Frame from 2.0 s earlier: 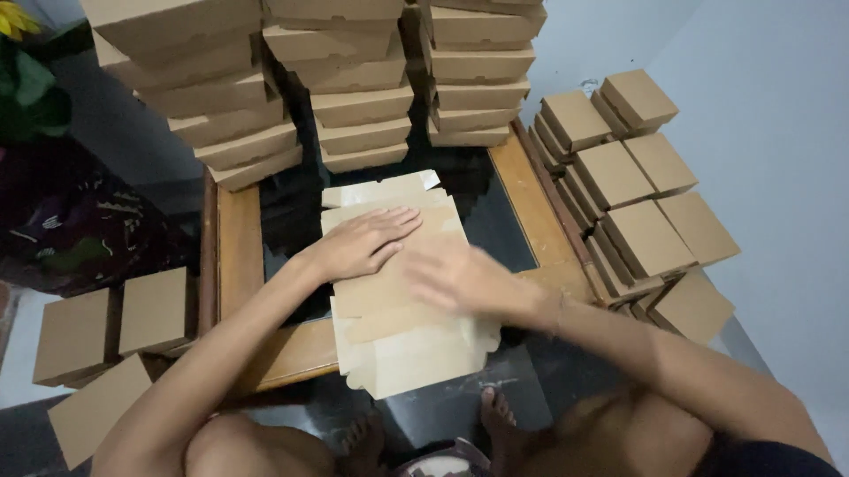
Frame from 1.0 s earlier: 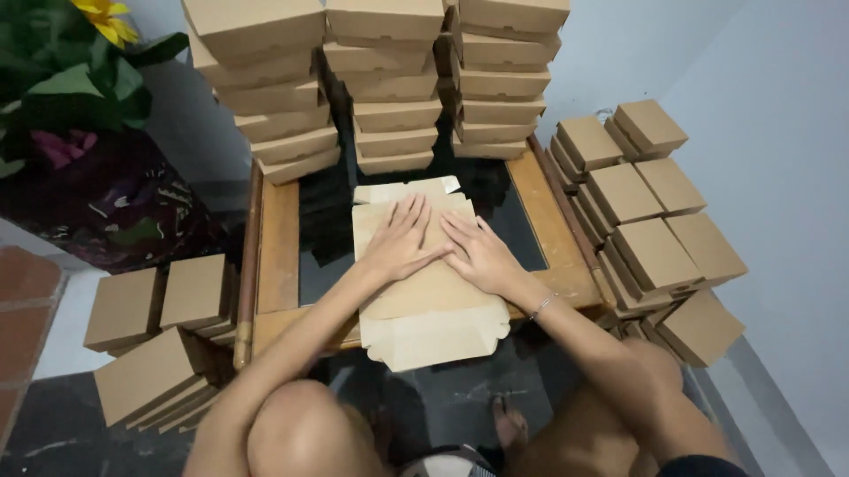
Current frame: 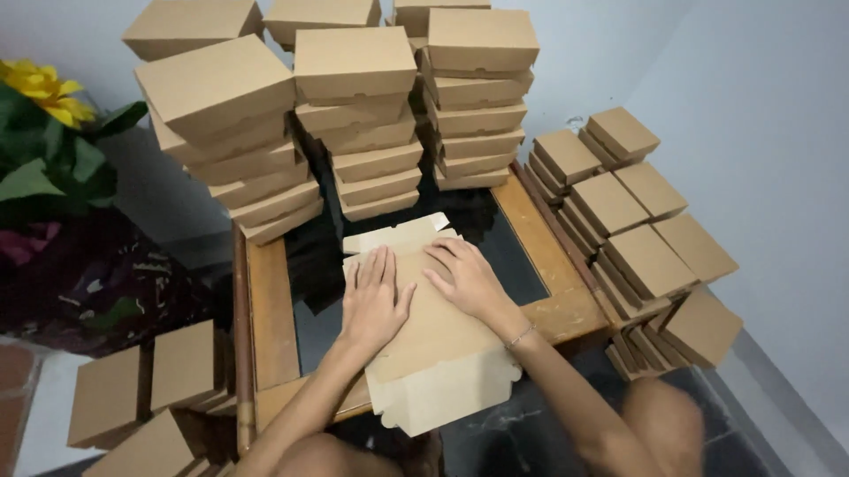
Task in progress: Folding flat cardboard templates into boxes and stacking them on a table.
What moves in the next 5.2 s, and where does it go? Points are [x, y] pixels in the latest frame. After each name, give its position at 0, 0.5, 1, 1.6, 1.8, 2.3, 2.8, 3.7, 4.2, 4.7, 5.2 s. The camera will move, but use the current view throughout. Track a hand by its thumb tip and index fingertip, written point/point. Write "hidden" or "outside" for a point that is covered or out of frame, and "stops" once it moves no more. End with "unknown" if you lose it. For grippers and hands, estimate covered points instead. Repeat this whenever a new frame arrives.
left hand: [415, 285]/[391, 253] [397, 278]/[385, 257] [397, 279]/[385, 259] [397, 283]/[374, 251] [396, 283]/[371, 248] [403, 288]/[363, 241] [401, 289]/[370, 249] [401, 289]/[364, 243] [402, 289]/[361, 240] [401, 289]/[370, 247] [406, 293]/[370, 246]
right hand: [426, 273]/[425, 253] [428, 275]/[424, 252] [435, 254]/[434, 242] [413, 265]/[418, 255] [397, 266]/[403, 255] [374, 257]/[380, 255] [409, 255]/[426, 237] [382, 267]/[397, 244] [366, 266]/[378, 245] [444, 250]/[466, 235] [412, 262]/[431, 232]

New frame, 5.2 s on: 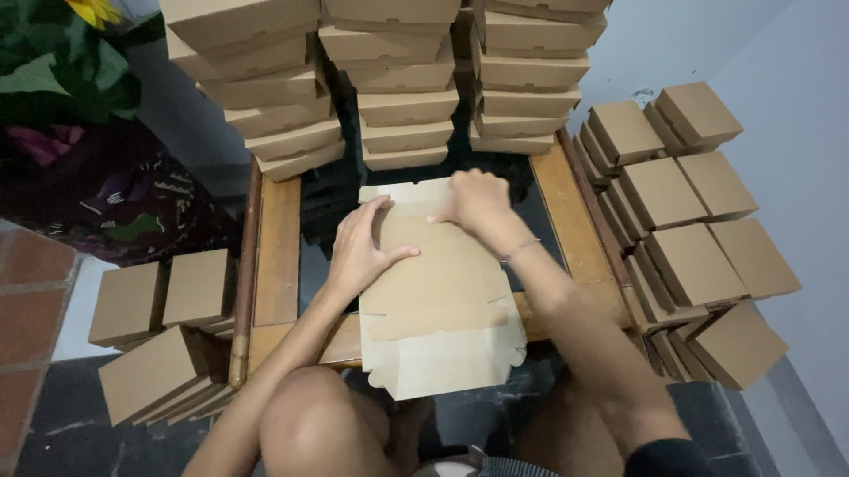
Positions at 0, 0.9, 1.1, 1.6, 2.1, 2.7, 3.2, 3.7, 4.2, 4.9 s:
flat cardboard box template: [428, 269] [430, 268] [430, 267] [433, 265] [438, 260] [442, 247] [438, 246] [425, 243] [432, 216] [417, 166]
left hand: [419, 255]/[390, 198] [411, 258]/[400, 217] [383, 232]/[396, 219] [377, 238]/[397, 220] [380, 227]/[394, 219] [329, 229]/[382, 201] [397, 240]/[397, 212] [382, 225]/[380, 206] [369, 219]/[377, 184] [230, 216]/[323, 182]
right hand: [433, 222]/[459, 194] [447, 218]/[477, 200] [475, 213]/[497, 210] [493, 211]/[496, 207] [493, 230]/[486, 199] [479, 206]/[475, 194] [461, 204]/[459, 198] [471, 224]/[480, 193] [488, 237]/[485, 220] [521, 144]/[498, 132]

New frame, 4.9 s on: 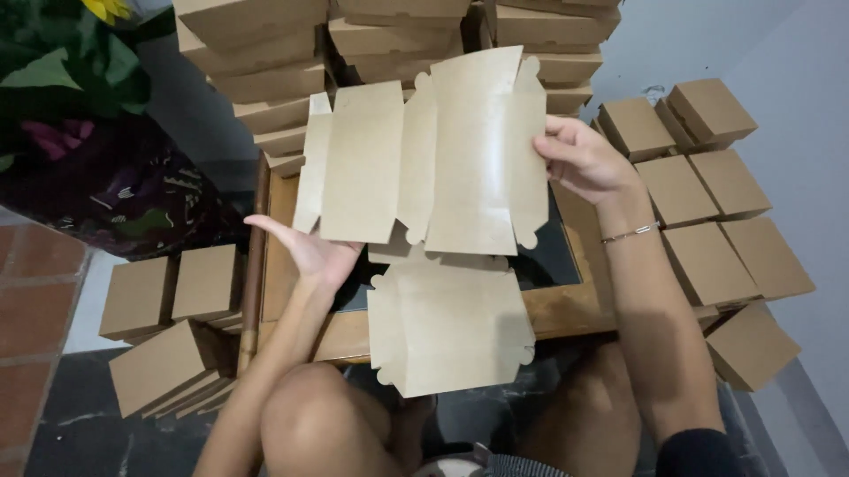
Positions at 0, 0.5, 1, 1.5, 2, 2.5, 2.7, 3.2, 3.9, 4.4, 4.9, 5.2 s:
flat cardboard box template: [422, 162] [489, 275] [443, 267] [440, 276] [445, 277] [440, 278] [441, 276] [441, 279] stops
left hand: [236, 211]/[328, 177] [288, 202]/[400, 201] [406, 224]/[398, 211] [385, 223]/[366, 179] [385, 222]/[379, 196] [411, 208]/[405, 174] [414, 203]/[407, 171] [409, 206]/[412, 173] [416, 212]/[424, 196] [409, 213]/[422, 210] [422, 232]/[421, 217] [428, 231]/[430, 208]
right hand: [527, 139]/[503, 127] [538, 163]/[524, 176] [421, 169]/[430, 165] [424, 251]/[420, 212] [428, 242]/[426, 205] [419, 241]/[424, 203] [421, 241]/[424, 207] [422, 240]/[422, 208] [422, 239]/[422, 208] [427, 238]/[428, 221] [432, 229]/[434, 204] [424, 240]/[431, 204]

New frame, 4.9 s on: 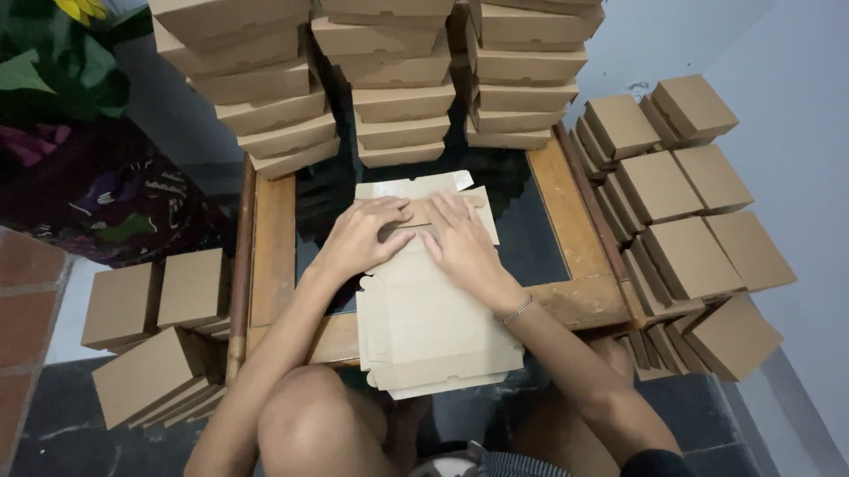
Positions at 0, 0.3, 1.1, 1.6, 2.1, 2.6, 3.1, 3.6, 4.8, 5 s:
left hand: [410, 234]/[409, 219] [415, 233]/[417, 210] [393, 226]/[365, 180] [394, 230]/[351, 185] [393, 229]/[352, 186] [380, 242]/[350, 188] [387, 243]/[353, 188] [393, 231]/[354, 189] [388, 249]/[351, 189] [384, 247]/[353, 189]
right hand: [420, 231]/[421, 206] [412, 242]/[418, 206] [446, 248]/[462, 204] [429, 250]/[442, 205] [383, 248]/[399, 210] [352, 240]/[369, 217] [369, 249]/[374, 211] [433, 241]/[440, 204] [343, 256]/[363, 218] [341, 261]/[360, 220]

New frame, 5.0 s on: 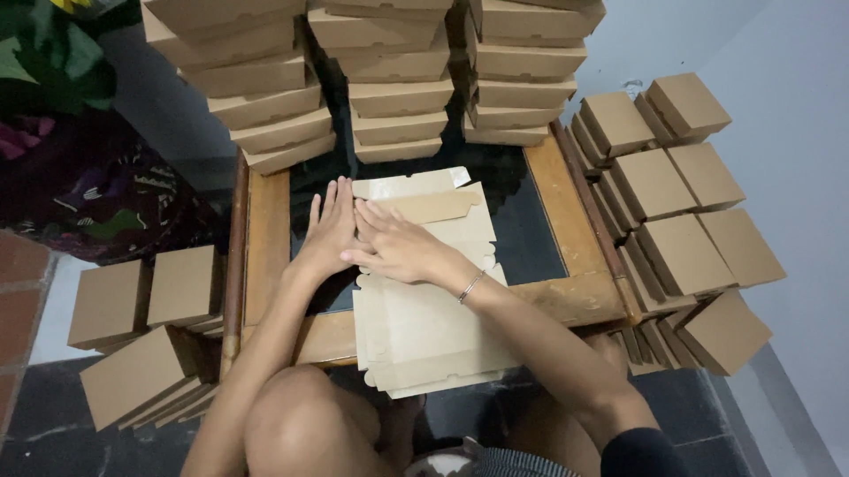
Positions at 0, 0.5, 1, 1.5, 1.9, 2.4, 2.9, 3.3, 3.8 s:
left hand: [381, 243]/[349, 185] [399, 243]/[350, 184] [403, 243]/[350, 184] [402, 242]/[351, 183] [387, 247]/[349, 185] [399, 245]/[350, 185] [404, 244]/[349, 182] [404, 245]/[346, 172] [393, 227]/[387, 194]
right hand: [339, 257]/[357, 216] [386, 254]/[390, 209] [439, 238]/[449, 196] [386, 253]/[403, 205] [334, 262]/[356, 214] [389, 253]/[396, 207] [448, 240]/[457, 195] [463, 241]/[480, 171] [461, 239]/[482, 183]

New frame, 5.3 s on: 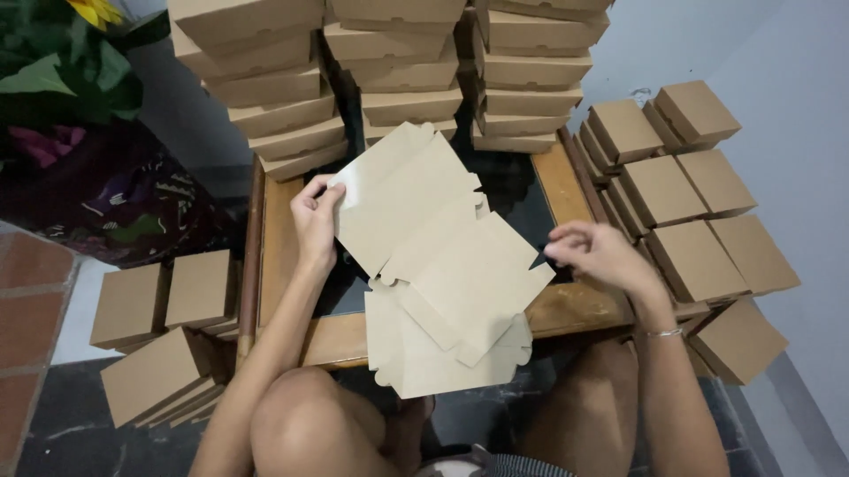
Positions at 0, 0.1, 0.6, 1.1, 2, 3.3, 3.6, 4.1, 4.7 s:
flat cardboard box template: [435, 242] [435, 240] [476, 206] [491, 231] [494, 234] [497, 237] [498, 238] [496, 240] [490, 242]
left hand: [339, 185]/[344, 182] [336, 184]/[341, 182] [359, 211]/[359, 182] [407, 242]/[410, 216] [415, 315]/[415, 248] [417, 270]/[422, 245] [415, 268]/[422, 241] [415, 271]/[415, 223] [415, 272]/[408, 221]
right hand: [550, 256]/[550, 240] [539, 270]/[537, 250] [596, 187]/[601, 166] [465, 229]/[463, 195] [423, 248]/[415, 213] [425, 260]/[410, 229] [422, 273]/[413, 230] [417, 282]/[414, 226] [402, 289]/[409, 221]

